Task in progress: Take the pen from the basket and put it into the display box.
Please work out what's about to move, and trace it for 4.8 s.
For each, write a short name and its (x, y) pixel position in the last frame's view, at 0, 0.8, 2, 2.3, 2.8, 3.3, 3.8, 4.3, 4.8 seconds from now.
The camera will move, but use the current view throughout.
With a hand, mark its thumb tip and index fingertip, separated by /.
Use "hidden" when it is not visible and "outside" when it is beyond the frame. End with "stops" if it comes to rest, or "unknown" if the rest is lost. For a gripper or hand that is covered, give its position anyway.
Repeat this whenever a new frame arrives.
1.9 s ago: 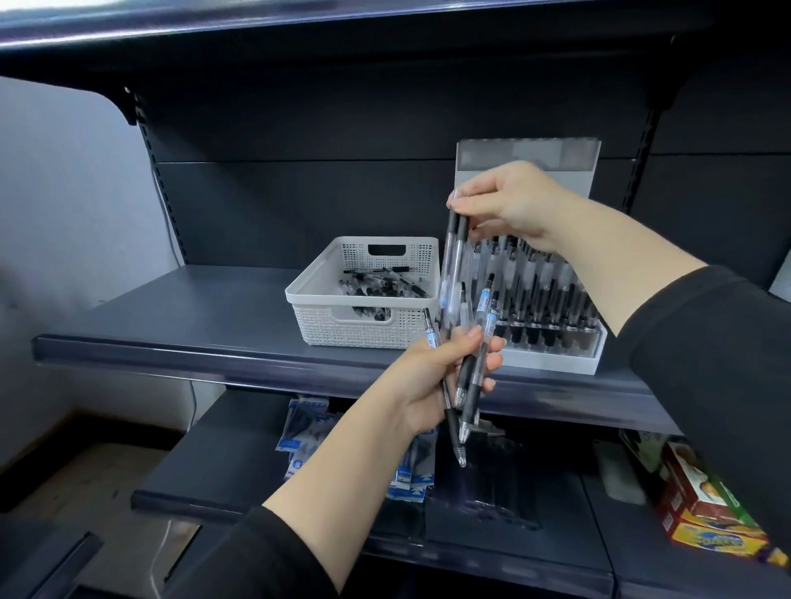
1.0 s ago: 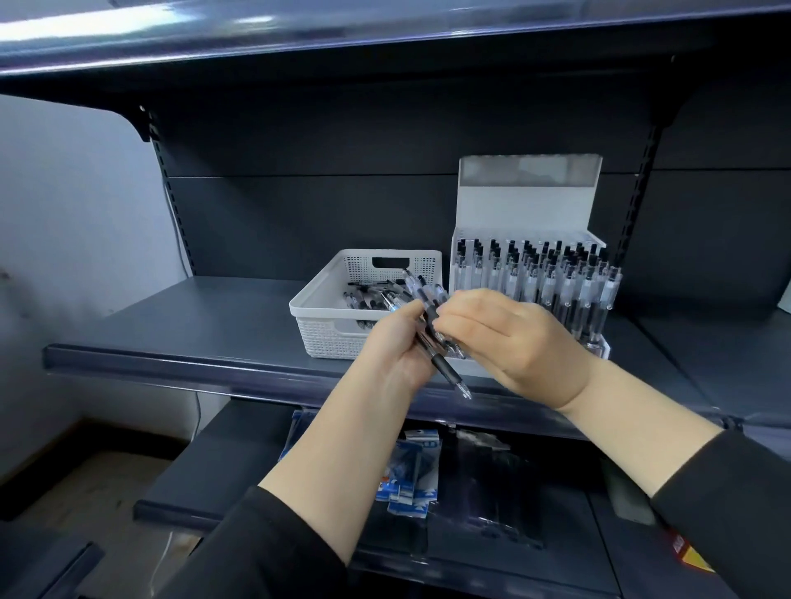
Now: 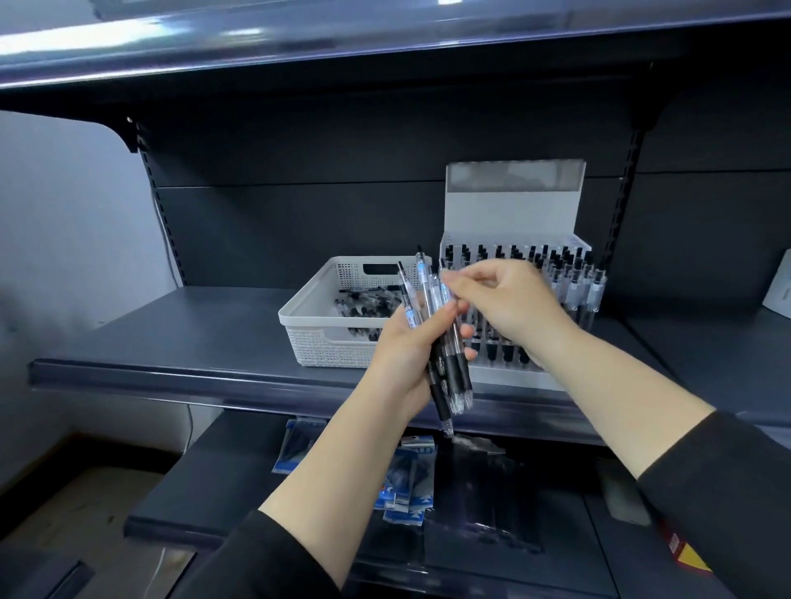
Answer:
small bunch of black gel pens: (439, 340) (418, 349) (407, 350) (415, 352) (425, 351) (417, 350) (402, 355) (398, 355) (394, 354)
black gel pen: (455, 331) (510, 275) (478, 286) (480, 301) hidden hidden hidden hidden hidden
black gel pen: hidden hidden hidden hidden (442, 335) (445, 331) (471, 294) (476, 273) (462, 288)
left hand: (460, 302)/(462, 293) (434, 317)/(443, 316) (423, 312)/(429, 312) (432, 315)/(438, 312) (442, 308)/(455, 304) (434, 316)/(445, 309) (419, 328)/(421, 317) (414, 330)/(418, 314) (410, 327)/(413, 313)
right hand: (437, 271)/(443, 282) (510, 227)/(531, 214) (469, 260)/(482, 243) (460, 268)/(483, 239) (421, 299)/(438, 314) (434, 297)/(446, 314) (466, 255)/(473, 259) (476, 240)/(484, 236) (453, 266)/(452, 243)

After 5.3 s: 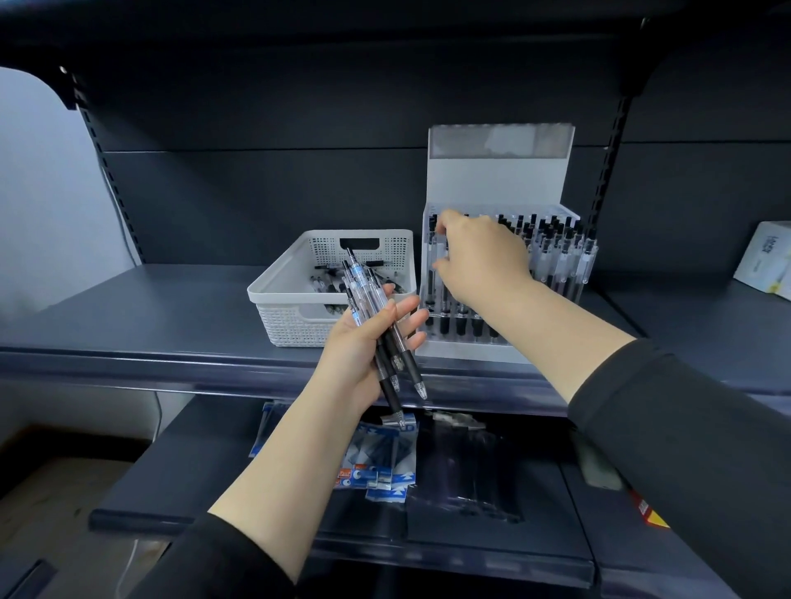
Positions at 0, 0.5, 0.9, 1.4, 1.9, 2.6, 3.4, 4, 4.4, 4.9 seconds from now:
small bunch of black gel pens: (382, 330) (392, 333) (395, 331) (372, 342) (370, 337) (365, 338) (361, 334) (399, 310) (490, 276) (487, 245)
black gel pen: hidden hidden (419, 327) (447, 245) (439, 251) (430, 262) (427, 284) hidden hidden hidden
black gel pen: hidden hidden hidden hidden hidden hidden hidden hidden (527, 213) (595, 131)
black gel pen: hidden hidden hidden hidden hidden hidden hidden hidden (484, 305) (483, 263)
left hand: (397, 302)/(400, 286) (411, 305)/(417, 289) (418, 299)/(429, 290) (392, 311)/(396, 300) (390, 310)/(395, 296) (384, 308)/(388, 295) (381, 305)/(383, 289) (429, 283)/(434, 265) (535, 243)/(546, 234) (517, 198)/(536, 187)
right hand: (447, 247)/(438, 219) (391, 258)/(410, 248) (396, 266)/(409, 275) (454, 205)/(457, 203) (440, 212)/(443, 214) (432, 239)/(428, 221) (442, 241)/(430, 230) (448, 236)/(458, 233) (502, 208)/(501, 208) (595, 114)/(596, 110)

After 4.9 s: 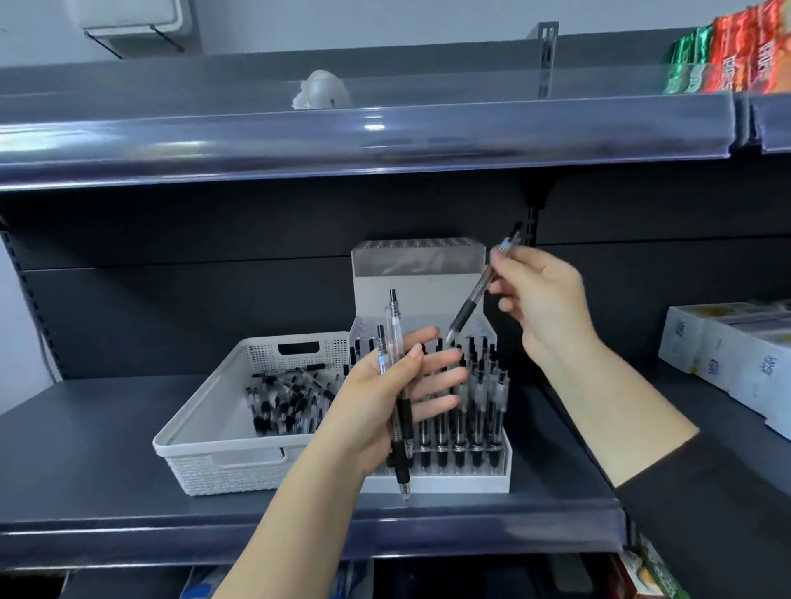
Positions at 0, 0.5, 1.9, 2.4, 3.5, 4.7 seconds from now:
small bunch of black gel pens: (397, 393) (397, 398) (404, 398) (425, 408) hidden hidden
black gel pen: (483, 284) (495, 266) (478, 287) (450, 305) stops
black gel pen: (400, 371) (398, 377) (406, 377) (431, 371) (484, 261) (461, 291)
black gel pen: (393, 414) (397, 416) (404, 416) (425, 417) (407, 423) (400, 418)
left hand: (422, 345)/(440, 331) (421, 351)/(437, 337) (427, 348)/(444, 334) (457, 349)/(475, 332) (435, 361)/(445, 343) (424, 354)/(438, 343)
right hand: (489, 256)/(489, 251) (489, 251)/(503, 255) (467, 278)/(487, 287) (403, 340)/(417, 340) (490, 237)/(492, 242) (476, 269)/(472, 267)

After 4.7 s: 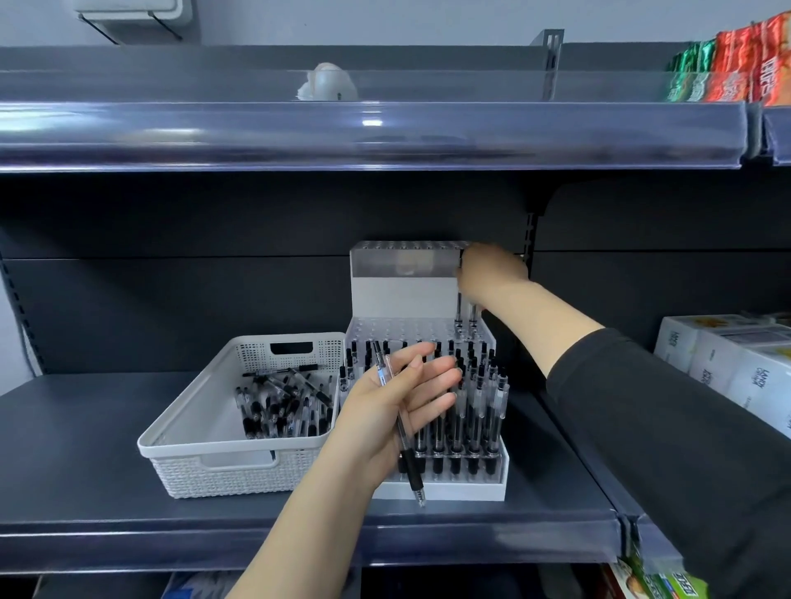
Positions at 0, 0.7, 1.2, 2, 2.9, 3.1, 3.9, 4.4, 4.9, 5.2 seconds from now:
black gel pen: (399, 422) (407, 411) (423, 380) (457, 269) (450, 289) (445, 289) stops
left hand: (423, 357)/(438, 346) (433, 343)/(449, 336) (459, 351)/(474, 355) (381, 343)/(411, 346) (375, 348)/(396, 344) (375, 345)/(395, 341) (223, 333)/(240, 333) (232, 356)/(246, 388) (232, 360)/(242, 404) (235, 378)/(243, 411)
right hand: (476, 272)/(472, 270) (398, 269)/(412, 284) (409, 316)/(420, 319) (463, 240)/(468, 244) (460, 265)/(463, 280) (460, 266)/(461, 273) (300, 262)/(313, 264) (257, 359)/(273, 353) (286, 398)/(295, 388) (280, 401)/(285, 397)

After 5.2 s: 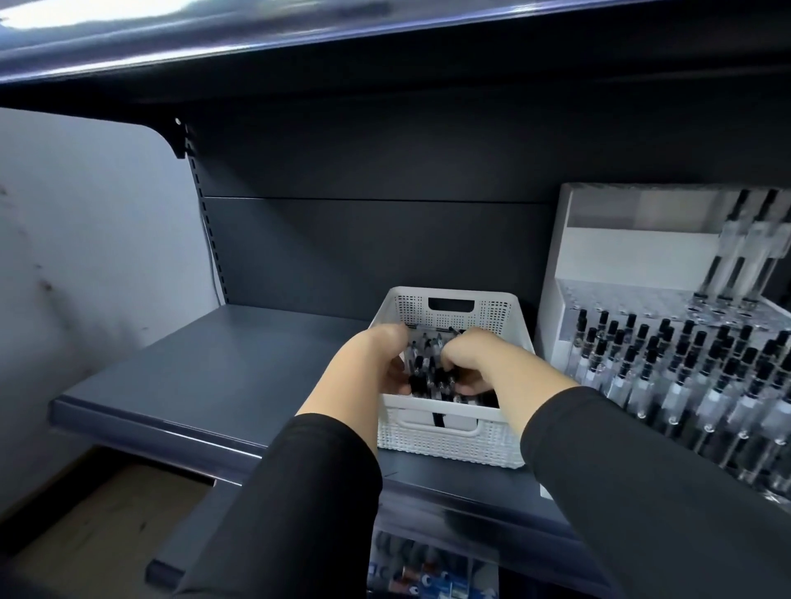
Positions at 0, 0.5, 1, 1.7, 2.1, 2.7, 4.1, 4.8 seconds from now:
large bunch of black gel pens: (430, 367) (423, 362) (430, 332) (434, 339) (438, 330) (427, 329) (425, 293) (497, 337)
left hand: (403, 333)/(407, 368) (404, 368)/(403, 379) (422, 341)/(424, 343) (424, 349)/(442, 344) (430, 344)/(444, 316) (432, 348)/(446, 318) (426, 229)/(460, 261) (525, 271)/(550, 271)
right hand: (448, 364)/(448, 361) (429, 379)/(430, 374) (436, 356)/(427, 348) (440, 364)/(435, 351) (442, 344)/(434, 333) (430, 349)/(413, 319) (408, 276)/(397, 276) (498, 238)/(497, 263)

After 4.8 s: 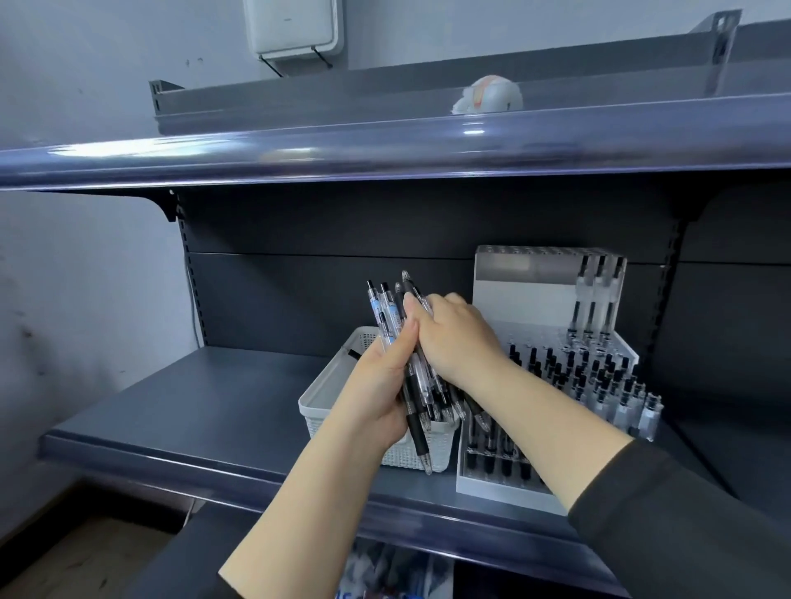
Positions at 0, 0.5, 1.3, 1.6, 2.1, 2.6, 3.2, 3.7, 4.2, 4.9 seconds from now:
large bunch of black gel pens: (415, 364) (430, 397) (436, 422) (439, 415) (422, 424) (417, 404) (405, 388) (409, 348) (435, 355) (436, 361)
left hand: (420, 316)/(442, 316) (446, 355)/(463, 352) (456, 374)/(470, 384) (424, 345)/(471, 379) (419, 362)/(451, 389) (403, 347)/(445, 364) (436, 356)/(432, 362) (460, 354)/(419, 325) (488, 381)/(461, 348) (487, 372)/(466, 339)
right hand: (407, 293)/(416, 310) (437, 322)/(423, 322) (389, 338)/(418, 347) (399, 324)/(411, 332) (454, 264)/(458, 273) (434, 340)/(435, 336) (431, 412)/(422, 404) (474, 385)/(443, 370) (461, 379)/(439, 357) (439, 324)/(450, 304)

